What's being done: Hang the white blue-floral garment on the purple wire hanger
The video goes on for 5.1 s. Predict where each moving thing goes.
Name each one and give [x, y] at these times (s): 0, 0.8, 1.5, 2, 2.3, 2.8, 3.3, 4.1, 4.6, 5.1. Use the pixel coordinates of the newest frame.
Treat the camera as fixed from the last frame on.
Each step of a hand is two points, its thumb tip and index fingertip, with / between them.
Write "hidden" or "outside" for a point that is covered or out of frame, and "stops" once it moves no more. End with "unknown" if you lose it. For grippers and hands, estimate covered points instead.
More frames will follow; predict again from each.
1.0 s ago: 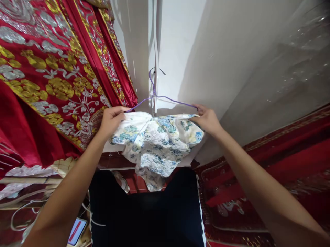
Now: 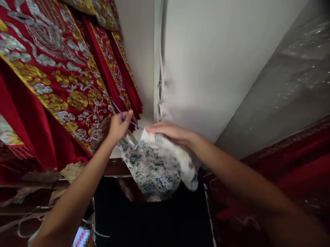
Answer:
white blue-floral garment: [157, 163] [156, 154] [151, 154] [150, 151] [152, 151] [153, 155] [163, 147] [158, 148] [163, 170] [164, 174]
purple wire hanger: [129, 121] [177, 108] [168, 112] stops
left hand: [133, 113]/[129, 123] [129, 143]/[140, 145] [148, 176]/[143, 166] [149, 178]/[144, 166] [153, 180]/[148, 168] [151, 179]/[144, 171] [168, 178]/[168, 182] [140, 112]/[142, 113] [130, 157]/[133, 161] [173, 176]/[179, 173]
right hand: [148, 135]/[149, 143] [193, 135]/[203, 114] [184, 165]/[178, 167] [160, 167]/[162, 174] [162, 167]/[163, 172] [162, 174]/[164, 184] [177, 128]/[174, 135] [166, 142]/[168, 149] [174, 170]/[175, 179] [169, 153]/[162, 163]

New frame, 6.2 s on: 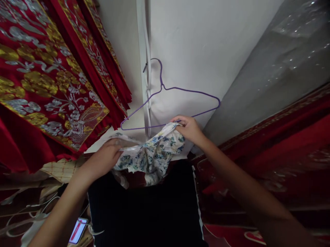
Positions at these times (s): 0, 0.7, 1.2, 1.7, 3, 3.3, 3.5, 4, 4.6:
white blue-floral garment: [154, 152] [152, 149] [168, 141] [162, 139] [92, 178] [132, 134] [137, 138] [133, 142] [139, 141]
purple wire hanger: [166, 102] [168, 102] [165, 95] [153, 93] [101, 115] [137, 78] [147, 93] [143, 95] [143, 95]
left hand: [123, 149]/[118, 148] [126, 125]/[126, 128] [132, 112]/[139, 105] [122, 105]/[122, 111] [129, 110]/[133, 97] unknown
right hand: [176, 127]/[171, 124] [177, 132]/[170, 127] [207, 116]/[223, 93] [192, 97]/[182, 101] [151, 122]/[148, 105] [170, 99]/[173, 86] [177, 114]/[182, 100] [150, 149]/[149, 159] [150, 159]/[150, 168]

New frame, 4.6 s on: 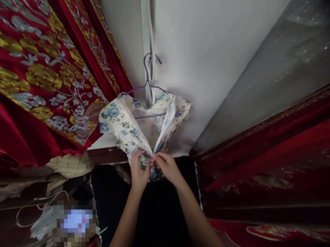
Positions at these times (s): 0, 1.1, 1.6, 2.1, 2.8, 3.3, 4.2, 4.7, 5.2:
white blue-floral garment: [142, 137] [149, 133] [155, 140] [166, 158] [153, 151] [147, 145] [163, 132] [166, 130] [157, 162]
purple wire hanger: [147, 93] [147, 93] [147, 93] [147, 93] [147, 93] [157, 97] [154, 88] [148, 78] [114, 119]
left hand: [147, 161]/[142, 155] [137, 97]/[139, 98] [123, 145]/[124, 148] [165, 162]/[170, 164] [140, 166]/[132, 172] [124, 126]/[119, 128] [120, 106]/[113, 101] [120, 96]/[124, 100] [129, 108]/[132, 115]
right hand: [154, 156]/[153, 164] [155, 120]/[156, 127] [158, 147]/[159, 155] [165, 138]/[153, 150] [159, 120]/[155, 110] [173, 119]/[174, 121] [199, 103]/[197, 112] unknown

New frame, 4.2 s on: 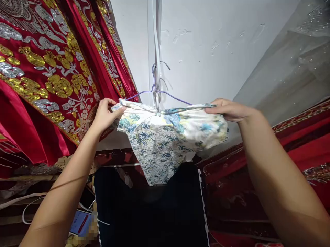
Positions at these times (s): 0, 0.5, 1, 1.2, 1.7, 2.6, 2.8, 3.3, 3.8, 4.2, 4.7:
white blue-floral garment: [165, 137] [168, 135] [158, 166] [126, 185] [146, 139] [149, 144] [149, 144] [149, 145] [162, 137] stops
purple wire hanger: [157, 95] [152, 87] [122, 125] [117, 134] [175, 95] [163, 96] stops
left hand: [125, 111]/[119, 106] [126, 101]/[129, 105] [133, 113]/[136, 120] [127, 111]/[147, 121] unknown

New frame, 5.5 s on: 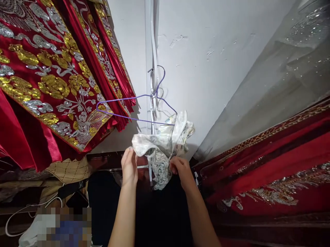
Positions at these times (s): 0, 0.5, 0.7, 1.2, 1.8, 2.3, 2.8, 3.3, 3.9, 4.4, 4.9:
white blue-floral garment: [164, 148] [157, 173] [154, 171] [147, 158] [159, 150] [170, 146] [179, 166] [127, 200] [148, 138] [149, 140] [132, 140]
purple wire hanger: [147, 105] [147, 105] [147, 105] [147, 105] [166, 107] [159, 97] [153, 114] [128, 139] [145, 91] [149, 101] [145, 101]
left hand: [134, 149]/[135, 148] [158, 162]/[157, 148] [145, 155]/[148, 157] [124, 163]/[116, 171] [134, 114]/[140, 106] [133, 100]/[129, 103] [150, 111]/[148, 115] [139, 126]/[130, 146] [94, 122]/[115, 119] [128, 154]/[127, 151] [129, 160]/[128, 157]
right hand: [170, 160]/[170, 169] [158, 146]/[146, 156] [152, 152]/[148, 152] [168, 126]/[168, 130] [190, 131]/[195, 115] [196, 107]/[191, 116] [177, 143]/[175, 146] [149, 149]/[148, 117] [170, 106]/[169, 87] [174, 132]/[179, 114] unknown

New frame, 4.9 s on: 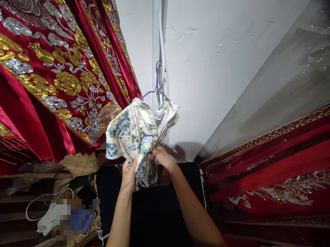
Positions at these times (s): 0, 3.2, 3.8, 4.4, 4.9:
white blue-floral garment: [139, 137] [167, 172] [157, 151] [159, 143] [163, 135]
purple wire hanger: [156, 95] [156, 95] [156, 95] [171, 101] [160, 90]
left hand: [136, 156]/[135, 154] [148, 154]/[155, 145] [137, 168]/[129, 173] [131, 113]/[134, 110] unknown

